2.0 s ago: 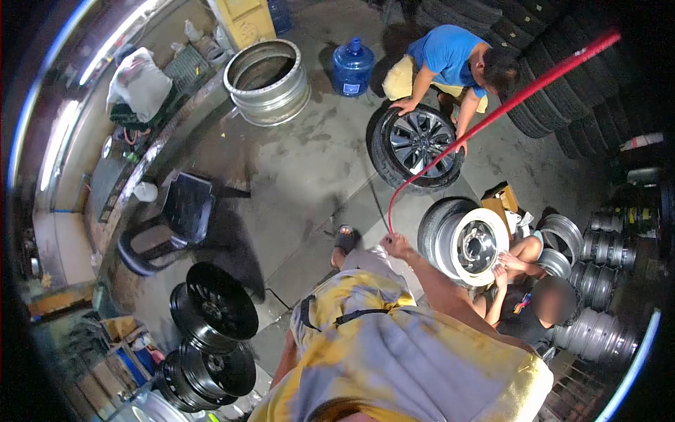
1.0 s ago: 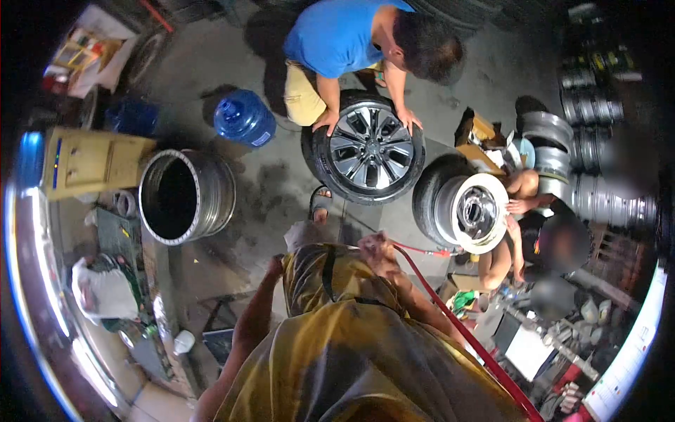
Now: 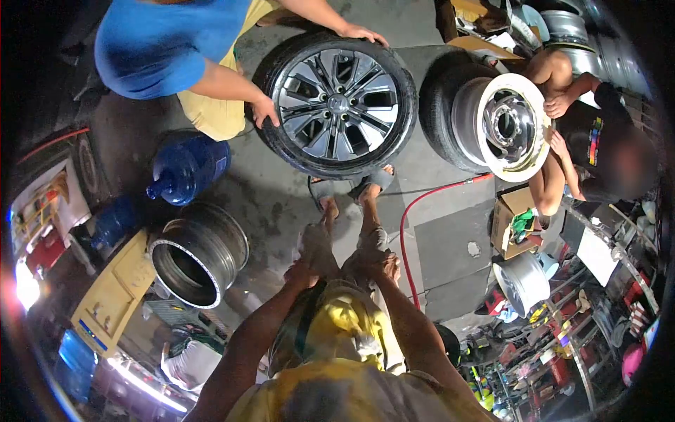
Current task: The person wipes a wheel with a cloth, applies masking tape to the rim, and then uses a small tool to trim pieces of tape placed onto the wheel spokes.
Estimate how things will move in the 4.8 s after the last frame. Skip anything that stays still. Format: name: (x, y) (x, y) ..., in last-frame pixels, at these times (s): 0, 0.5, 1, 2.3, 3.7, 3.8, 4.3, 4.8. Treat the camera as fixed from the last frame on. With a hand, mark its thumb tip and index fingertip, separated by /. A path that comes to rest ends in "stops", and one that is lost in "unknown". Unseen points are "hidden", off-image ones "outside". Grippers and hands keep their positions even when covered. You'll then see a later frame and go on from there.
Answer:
left hand: (324, 275)/(297, 260) (321, 272)/(296, 260) (335, 189)/(327, 188) (362, 72)/(370, 59) (360, 61)/(368, 59) (360, 61)/(366, 58) (304, 195)/(297, 188) (296, 236)/(291, 226)
right hand: (361, 266)/(388, 256) (375, 257)/(394, 254) (386, 240)/(395, 236) (389, 248)/(399, 245) (397, 247)/(398, 240) (397, 246)/(398, 239) (382, 245)/(389, 236) (375, 243)/(386, 234)

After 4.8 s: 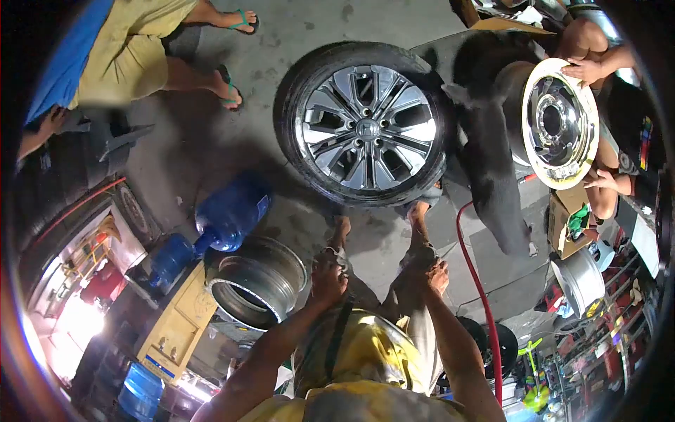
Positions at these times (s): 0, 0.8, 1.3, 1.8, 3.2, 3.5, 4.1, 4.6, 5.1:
red air hose: (475, 274) (475, 274) (475, 274) (475, 274) (533, 286) (553, 253) (574, 225) (570, 257) (580, 264)
alloy wheel with black tire: (366, 127) (366, 127) (370, 124) (365, 126) (369, 147) (373, 152) (406, 200) (425, 218) (468, 251)
left hand: (344, 277)/(338, 267) (402, 95)/(394, 75) (403, 108)/(398, 109) (424, 122)/(407, 118) (425, 159)/(417, 145) (434, 166)/(423, 155) (462, 231)/(436, 213) (474, 246)/(447, 238) (505, 276)/(484, 265)
right hand: (426, 270)/(438, 259) (452, 268)/(453, 262) (440, 262)/(460, 256) (444, 268)/(457, 262) (551, 307)/(552, 299) (563, 272)/(566, 264) (588, 238)/(591, 231) (582, 254)/(586, 247) (597, 254)/(602, 249)

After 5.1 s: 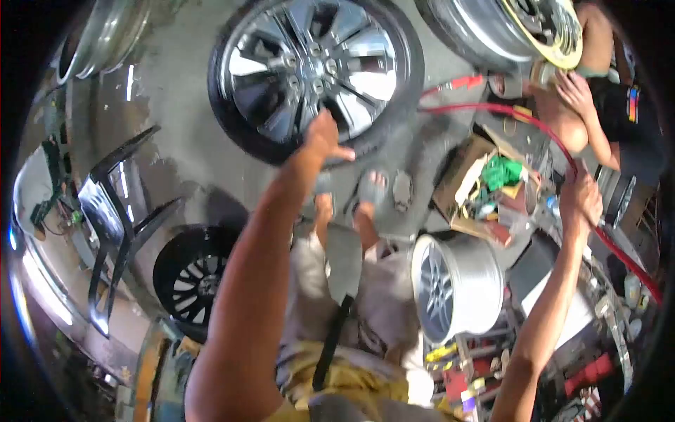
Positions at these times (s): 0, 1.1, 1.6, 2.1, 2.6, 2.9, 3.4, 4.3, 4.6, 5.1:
red air hose: (548, 132) outside stops
left hand: (351, 161)/(325, 121) (339, 306)/(306, 284) (321, 298)/(299, 273) (289, 315)/(288, 287) (293, 262)/(286, 246) (357, 192)/(350, 167) (363, 126)/(376, 99) (315, 288)/(304, 251) (307, 303)/(303, 278) (308, 291)/(298, 277)
right hand: (570, 168)/(577, 167) (450, 179)/(452, 171) (359, 319)/(373, 293) (328, 313)/(347, 291) (332, 313)/(355, 299) (347, 302)/(366, 294) (360, 299)/(374, 293) (347, 305)/(369, 291) (334, 317)/(367, 295) (336, 309)/(364, 293)

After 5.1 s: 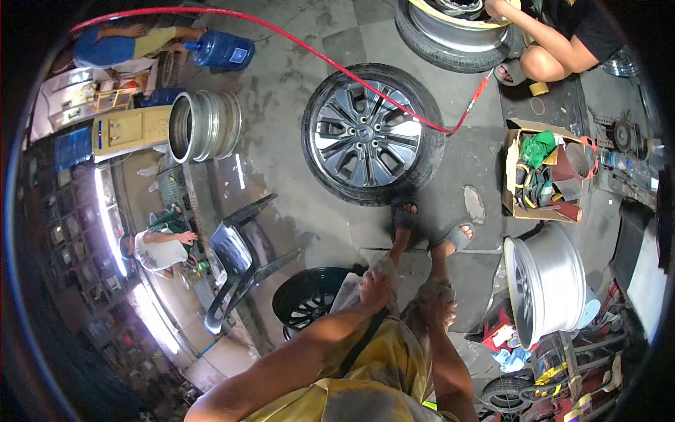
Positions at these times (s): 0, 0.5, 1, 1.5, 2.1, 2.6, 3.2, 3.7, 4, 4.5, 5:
bare silver wheel rim: (545, 283) (545, 283) (545, 283) (545, 283) (543, 286) (531, 300) (497, 279) (468, 322) (464, 346) (455, 375) (446, 388)
left hand: (393, 289)/(386, 279) (388, 289)/(386, 281) (390, 277)/(376, 272) (402, 273)/(407, 258) (494, 285)/(493, 278) (554, 299)/(566, 290) (499, 299)/(503, 294) (495, 354)/(501, 341) (482, 370)/(488, 362) (483, 379)/(487, 370) (464, 398)/(471, 391)
right hand: (419, 306)/(445, 292) (418, 307)/(445, 296) (420, 305)/(452, 303) (433, 300)/(452, 294) (580, 310)/(584, 315) (549, 327)/(554, 335) (450, 311)/(445, 292) (442, 344)/(439, 333) (437, 358)/(435, 349) (434, 379)/(433, 372) (432, 381)/(429, 378)

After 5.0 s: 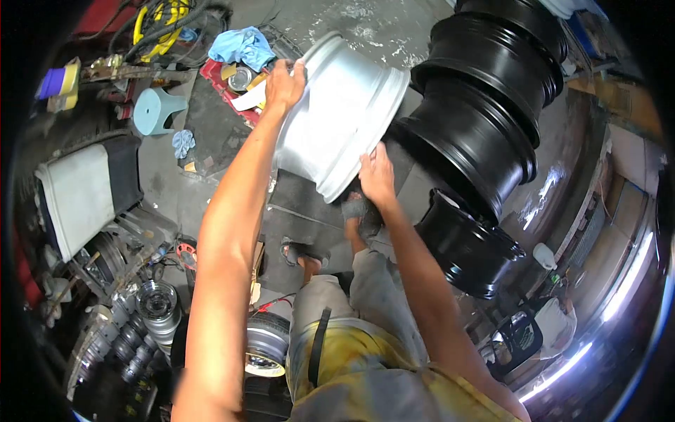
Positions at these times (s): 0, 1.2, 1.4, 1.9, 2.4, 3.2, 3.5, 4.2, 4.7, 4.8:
alloy wheel with black tire: (338, 323) (338, 323) (338, 323) (338, 323) (338, 323) (338, 323) (338, 323) (335, 312) (339, 313) (337, 308)
bare silver wheel rim: (340, 116) (383, 61) (375, 60) (387, 48) (351, 59) stops
left hand: (300, 62)/(289, 65) (337, 55)/(311, 56) (324, 124)/(306, 117) (300, 305)/(306, 308) (331, 302)/(343, 300) (330, 282)/(344, 269) (324, 312)/(332, 304) (338, 310)/(350, 311) (352, 322)/(362, 315) (352, 323)/(361, 315)
right hand: (362, 154)/(368, 154) (408, 95)/(416, 100) (414, 78)/(422, 80) (429, 72)/(426, 67) (285, 218)/(288, 210) (204, 245)/(205, 239) (215, 264)/(216, 261) (251, 294)/(250, 292) stops

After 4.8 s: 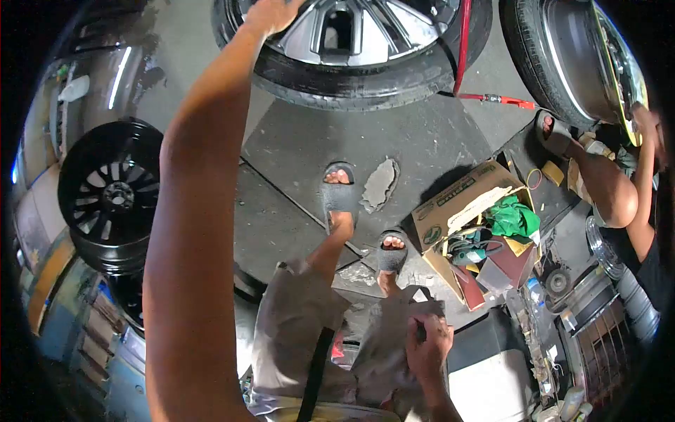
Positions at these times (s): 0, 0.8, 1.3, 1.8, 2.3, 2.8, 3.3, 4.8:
alloy wheel with black tire: (348, 26) (333, 141) (347, 181) (356, 211) (340, 271) (347, 283) (353, 301) (349, 312)
cardboard box of tools and tape: (478, 232) (478, 232) (478, 232) (478, 232) (478, 232) (479, 258) (465, 293) (468, 293)
left hand: outside (330, 155)/(312, 155) unknown
right hand: (414, 322)/(416, 319) (394, 366)/(396, 363) unknown

